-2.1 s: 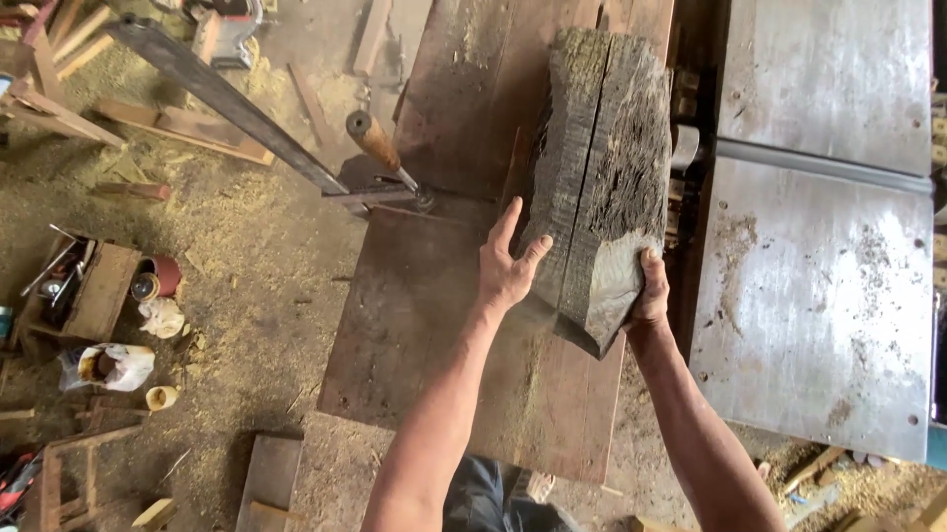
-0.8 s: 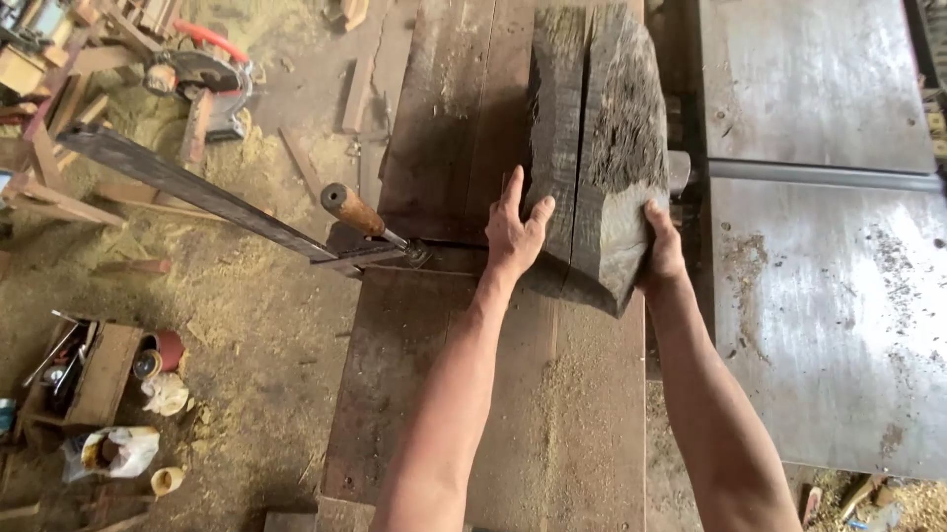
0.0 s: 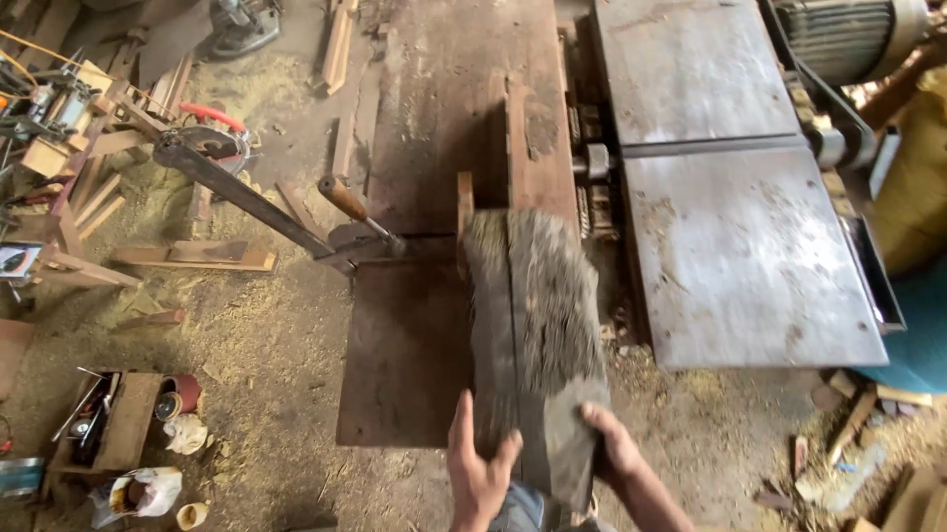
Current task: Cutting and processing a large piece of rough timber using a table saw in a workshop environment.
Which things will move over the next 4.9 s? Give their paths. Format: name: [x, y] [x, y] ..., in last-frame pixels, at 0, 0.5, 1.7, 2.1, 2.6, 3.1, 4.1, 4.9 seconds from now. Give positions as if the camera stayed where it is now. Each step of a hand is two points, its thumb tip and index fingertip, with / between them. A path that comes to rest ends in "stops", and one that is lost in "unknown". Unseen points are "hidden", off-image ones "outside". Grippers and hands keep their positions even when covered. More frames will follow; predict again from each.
large dark rough timber block: [556, 352] [573, 412] [550, 319] [546, 312] [546, 312] [546, 312] [546, 312] [542, 292]
thick sawn slab with swirled grain: [493, 340] [465, 424] [442, 440] outside outside [537, 519] [821, 298] [801, 317]
left hand: [513, 434]/[465, 394] [453, 529]/[434, 491] outside/[370, 529] outside outside unknown
right hand: [583, 406]/[574, 415] [612, 494]/[602, 484] [557, 358]/[543, 360] [496, 519]/[482, 516] outside outside/[585, 523] [866, 334]/[891, 313] [545, 371]/[537, 367]

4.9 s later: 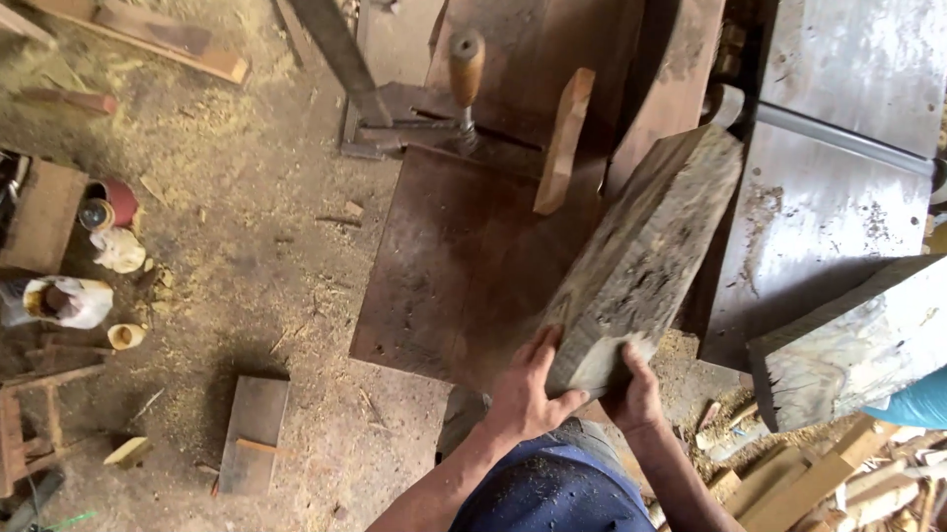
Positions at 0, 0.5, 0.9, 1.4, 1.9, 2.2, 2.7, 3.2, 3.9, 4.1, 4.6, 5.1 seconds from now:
large dark rough timber block: [645, 259] [646, 335] [604, 387] [557, 371] [577, 371] [583, 373] [603, 365] [614, 337] [626, 314] [619, 312] [626, 291] [632, 274]
left hand: [585, 396]/[556, 329] [601, 490]/[566, 413] [529, 493]/[535, 460] [471, 453]/[493, 435] [558, 504]/[527, 441] [566, 507]/[529, 435] [550, 501]/[514, 436] [587, 511]/[551, 429] [603, 493]/[558, 406] [580, 471]/[558, 404] [589, 441]/[574, 378] [599, 428]/[582, 365]
right hand: [624, 347]/[599, 330] [643, 425]/[612, 414] [582, 499]/[599, 446] [571, 495]/[583, 438] [567, 481]/[566, 444] [588, 487]/[589, 454] [611, 475]/[643, 438] [574, 422]/[640, 387] [631, 345]/[680, 329] [638, 302]/[698, 291] [657, 267]/[710, 253] [667, 253]/[717, 239]

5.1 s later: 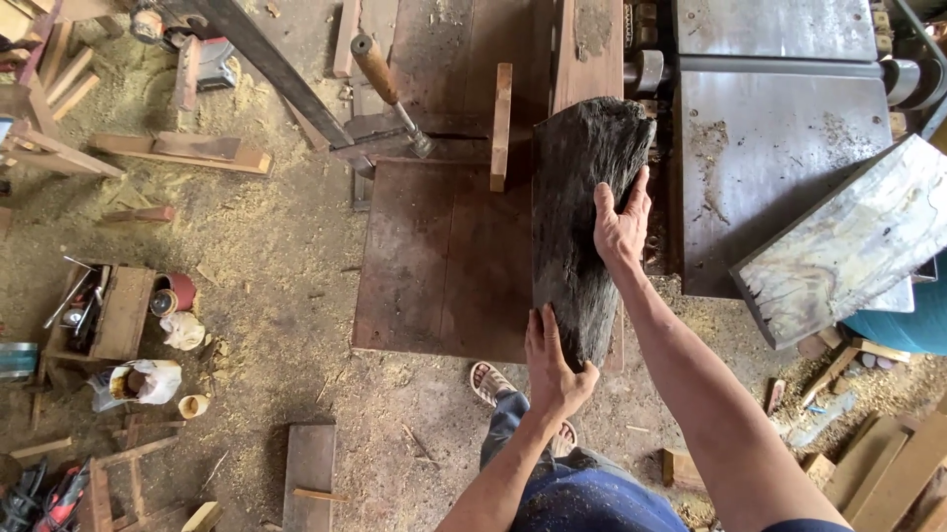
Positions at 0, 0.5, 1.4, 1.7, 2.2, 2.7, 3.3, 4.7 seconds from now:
large dark rough timber block: [583, 222] [585, 219] [583, 212] [583, 209] [585, 201] [585, 191] [590, 184] [590, 148]
left hand: [583, 367]/[547, 305] [595, 372]/[538, 322] [594, 367]/[543, 321] [594, 361]/[543, 318] [596, 352]/[543, 309] [593, 340]/[547, 298] [596, 326]/[558, 294] [589, 280]/[564, 280]
right hand: [600, 189]/[647, 169] [601, 180]/[648, 163] [603, 172]/[649, 155] [606, 165]/[648, 150] [605, 157]/[646, 142] [605, 146]/[647, 134] [607, 135]/[648, 124] [611, 94]/[653, 85]

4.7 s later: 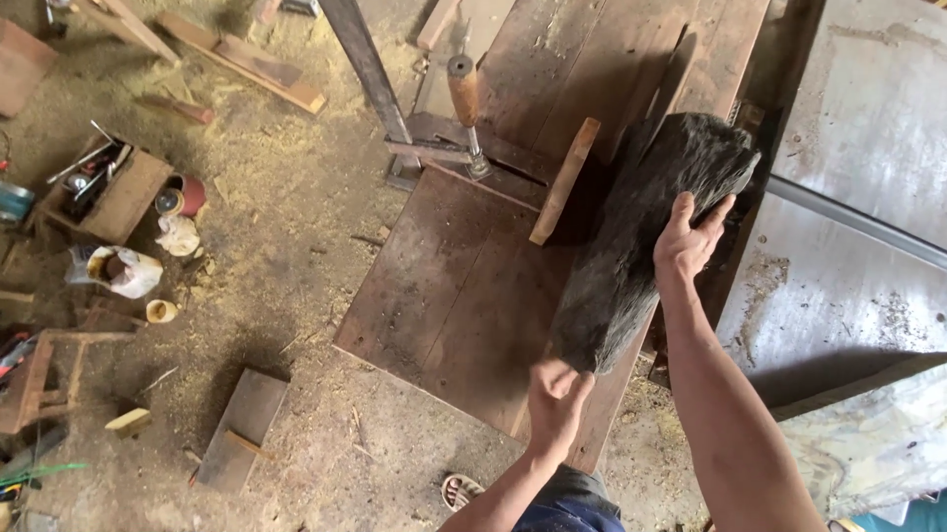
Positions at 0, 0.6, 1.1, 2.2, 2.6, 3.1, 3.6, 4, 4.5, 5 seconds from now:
large dark rough timber block: [648, 239] [658, 221] [666, 208] [677, 163] [684, 152] [692, 132] [695, 121] [699, 114] [707, 103] [709, 104]
thin irregular wood offcut: hidden hidden hidden [632, 153] [638, 137] [646, 122] [650, 111] [653, 105] [659, 93] [657, 95]
left hand: [596, 376]/[569, 360] [599, 341]/[605, 352] [603, 325]/[623, 349] [624, 280]/[641, 301] [630, 266]/[651, 282] [639, 248]/[663, 260] [644, 233]/[658, 244] [645, 223]/[659, 234] [649, 211]/[661, 227] [647, 208]/[665, 221]
right hand: [690, 193]/[736, 198] [696, 177]/[742, 180] [702, 162]/[748, 166] [723, 122]/[767, 129] [731, 109]/[773, 116] [736, 92]/[779, 98] [741, 79]/[782, 86] [742, 72]/[783, 77] [744, 59]/[786, 67] [776, 26]/[787, 24]

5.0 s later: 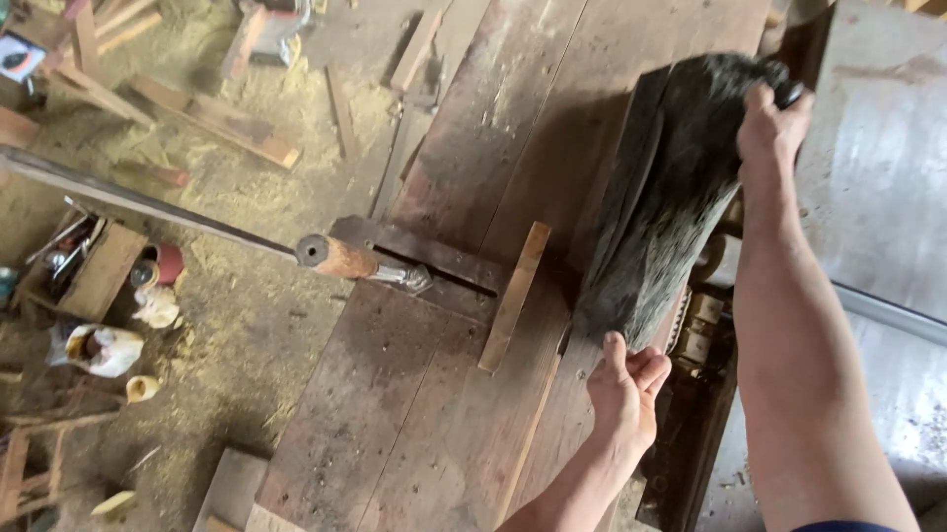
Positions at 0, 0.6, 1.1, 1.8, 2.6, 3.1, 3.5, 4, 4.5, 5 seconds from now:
large dark rough timber block: [684, 195] [678, 188] [680, 186] [611, 430] outside outside outside outside outside outside
thin irregular wood offcut: [620, 185] [625, 169] [625, 168] [556, 382] outside outside outside outside outside outside
left hand: [613, 333]/[636, 350] [615, 325]/[635, 344] [614, 325]/[633, 345] outside outside outside [531, 434]/[523, 408] [535, 444]/[528, 431] [274, 478]/[269, 461] outside
right hand: [762, 92]/[776, 86] [766, 88]/[775, 79] [767, 83]/[809, 77] [699, 308]/[714, 303] outside outside outside outside/[655, 531] outside/[647, 527] outside

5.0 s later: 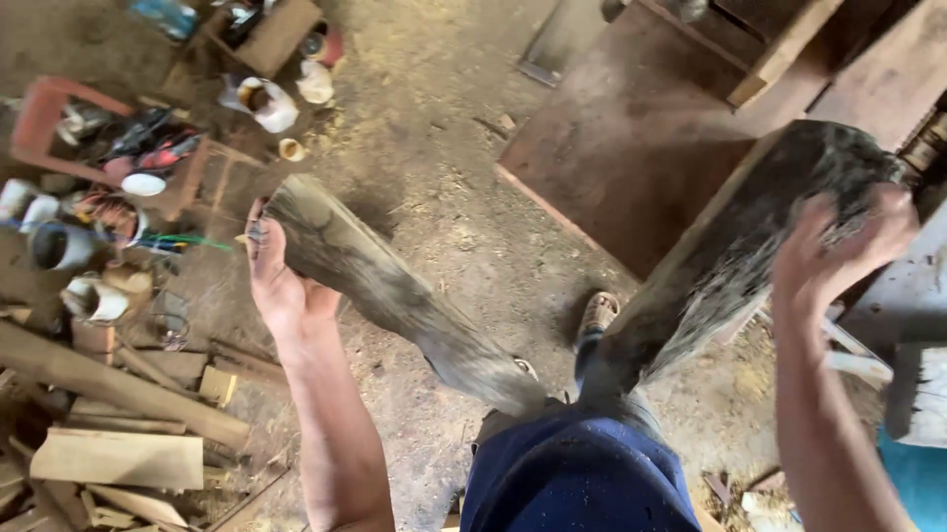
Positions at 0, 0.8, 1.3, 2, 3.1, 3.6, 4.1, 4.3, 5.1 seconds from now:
large dark rough timber block: [740, 251] outside outside [777, 292] [914, 94] outside outside outside outside
thin irregular wood offcut: [392, 296] [906, 395] hidden hidden hidden hidden hidden hidden hidden
right hand: [816, 212]/[861, 199] outside/[819, 509] unknown

